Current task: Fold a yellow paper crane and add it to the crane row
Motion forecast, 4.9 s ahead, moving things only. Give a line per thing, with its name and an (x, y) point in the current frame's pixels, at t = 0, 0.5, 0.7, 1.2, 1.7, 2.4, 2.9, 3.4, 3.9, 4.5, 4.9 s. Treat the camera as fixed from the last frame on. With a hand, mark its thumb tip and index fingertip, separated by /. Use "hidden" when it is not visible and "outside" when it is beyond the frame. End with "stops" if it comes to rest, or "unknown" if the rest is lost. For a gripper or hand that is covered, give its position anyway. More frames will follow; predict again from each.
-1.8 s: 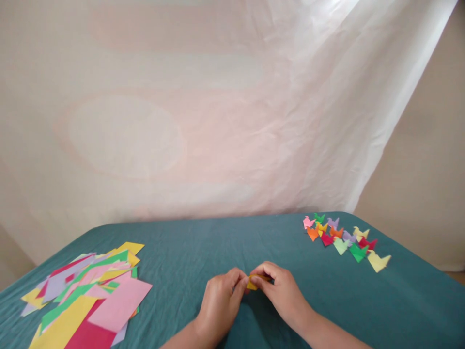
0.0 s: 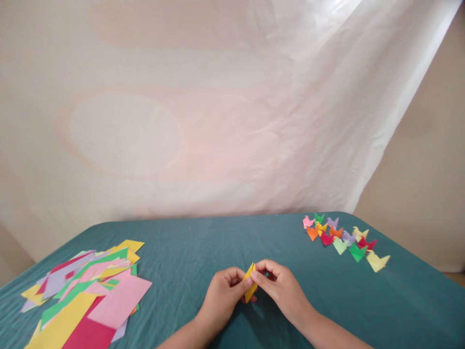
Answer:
yellow paper crane: (250, 282) (251, 283) (250, 282) (248, 281) (247, 279) (248, 279) (249, 277) (248, 273) (245, 267) (249, 279) (247, 278)
left hand: (255, 277)/(254, 289) (254, 279)/(253, 290) (252, 277)/(252, 288) (250, 276)/(250, 285) (247, 274)/(248, 282) (248, 277)/(249, 284) (249, 278)/(250, 282) (251, 274)/(249, 282) (248, 275)/(247, 278) (252, 277)/(247, 284) (248, 275)/(247, 282)
right hand: (254, 272)/(254, 279) (255, 272)/(256, 279) (254, 272)/(255, 277) (254, 274)/(255, 279) (254, 276)/(254, 282) (255, 279)/(258, 287) (254, 280)/(260, 288) (253, 276)/(257, 285) (251, 281)/(245, 265) (250, 278)/(257, 285) (251, 278)/(255, 286)

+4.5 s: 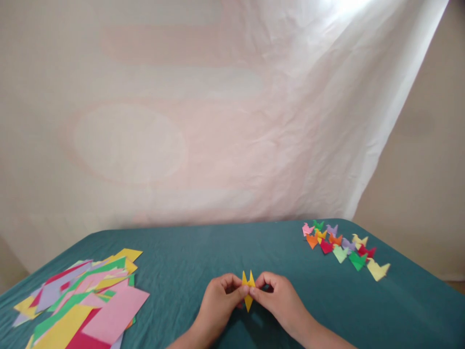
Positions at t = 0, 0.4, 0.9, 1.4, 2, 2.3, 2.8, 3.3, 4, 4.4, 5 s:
left hand: (251, 287)/(247, 294) (247, 284)/(247, 292) (250, 290)/(249, 299) (249, 288)/(249, 297) (248, 286)/(248, 294) (247, 285)/(248, 294) (247, 287)/(248, 297) (245, 282)/(246, 293) (248, 284)/(248, 291) (247, 282)/(245, 286) (245, 279)/(249, 277)
right hand: (250, 287)/(257, 295) (251, 288)/(255, 297) (253, 283)/(254, 289) (253, 283)/(254, 289) (254, 283)/(254, 288) (253, 285)/(252, 291) (254, 289)/(255, 298) (253, 286)/(254, 295) (253, 284)/(253, 291) (253, 282)/(255, 289) (255, 279)/(250, 278)

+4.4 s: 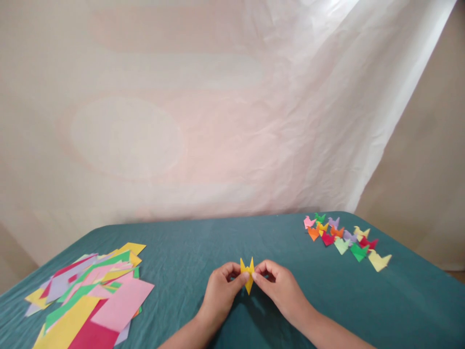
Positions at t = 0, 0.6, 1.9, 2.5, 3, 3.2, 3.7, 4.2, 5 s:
right hand: (255, 274)/(257, 281) (256, 271)/(252, 271) (255, 268)/(253, 277) (253, 270)/(255, 278) (252, 272)/(258, 277) (253, 272)/(258, 275) (252, 274)/(256, 282) (253, 271)/(256, 282) (256, 269)/(257, 275)

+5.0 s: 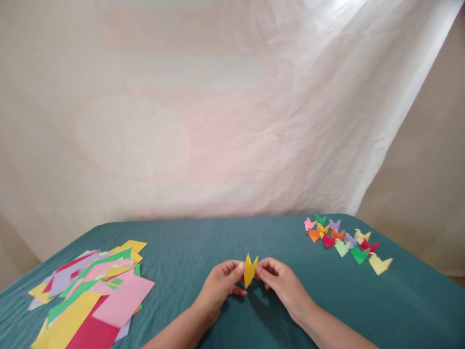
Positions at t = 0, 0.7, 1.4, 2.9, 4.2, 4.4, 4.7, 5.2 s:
yellow paper crane: (250, 270) (250, 275) (248, 267) (249, 267) (248, 285) (249, 284) (244, 281) (251, 285)
left hand: (247, 265)/(251, 271) (250, 275)/(249, 275) (249, 270)/(247, 274) (250, 271)/(244, 278) (242, 287)/(249, 277) (240, 315)/(256, 295) (239, 316)/(256, 293) (251, 278)/(246, 272)
right hand: (256, 268)/(257, 275) (256, 274)/(253, 276) (255, 273)/(251, 271) (254, 270)/(257, 277) (256, 283)/(260, 291) (259, 282)/(255, 286) (258, 320)/(245, 286) (273, 280)/(264, 273)

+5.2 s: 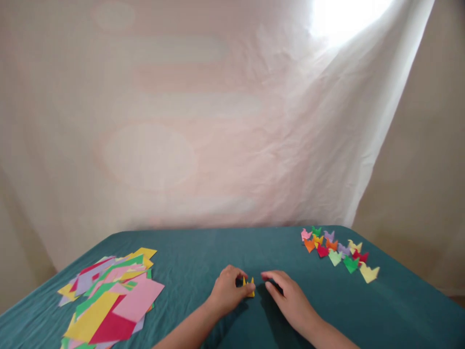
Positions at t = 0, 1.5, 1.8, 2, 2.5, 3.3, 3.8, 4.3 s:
yellow paper crane: (249, 288) (246, 282) (249, 245) (250, 243) (247, 249) stops
left hand: (249, 281)/(245, 277) (245, 280)/(246, 282) (249, 246)/(250, 245) (252, 240)/(251, 242) (252, 240)/(250, 250) (253, 242)/(251, 253) (254, 245)/(251, 253) (254, 241)/(250, 250)
right hand: (268, 282)/(261, 277) (258, 292)/(253, 272) (256, 239)/(253, 237) (253, 237)/(252, 240) (257, 240)/(252, 238) (257, 243)/(254, 242) stops

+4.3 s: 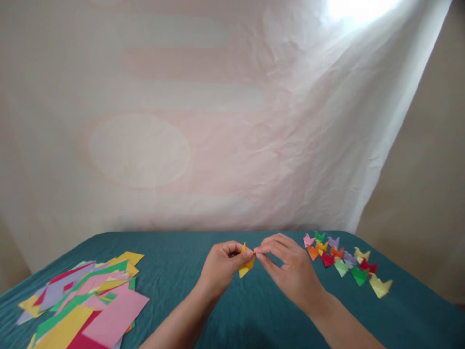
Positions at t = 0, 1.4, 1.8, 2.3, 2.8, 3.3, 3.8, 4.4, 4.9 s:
yellow paper crane: (247, 263) (249, 263) (246, 259) (247, 263) (246, 263) (251, 266) (247, 297) stops
left hand: (257, 252)/(251, 262) (255, 250)/(255, 257) (252, 247)/(252, 254) (255, 251)/(254, 257) (253, 250)/(252, 256) (252, 257)/(252, 259) (245, 290)/(245, 295) (244, 297)/(243, 302) (239, 288)/(243, 287)
right hand: (262, 252)/(257, 255) (263, 254)/(260, 257) (262, 251)/(258, 255) (263, 254)/(261, 259) (260, 251)/(259, 258) (262, 254)/(261, 261) (254, 291)/(253, 288) (253, 295)/(254, 300) (256, 295)/(253, 304)

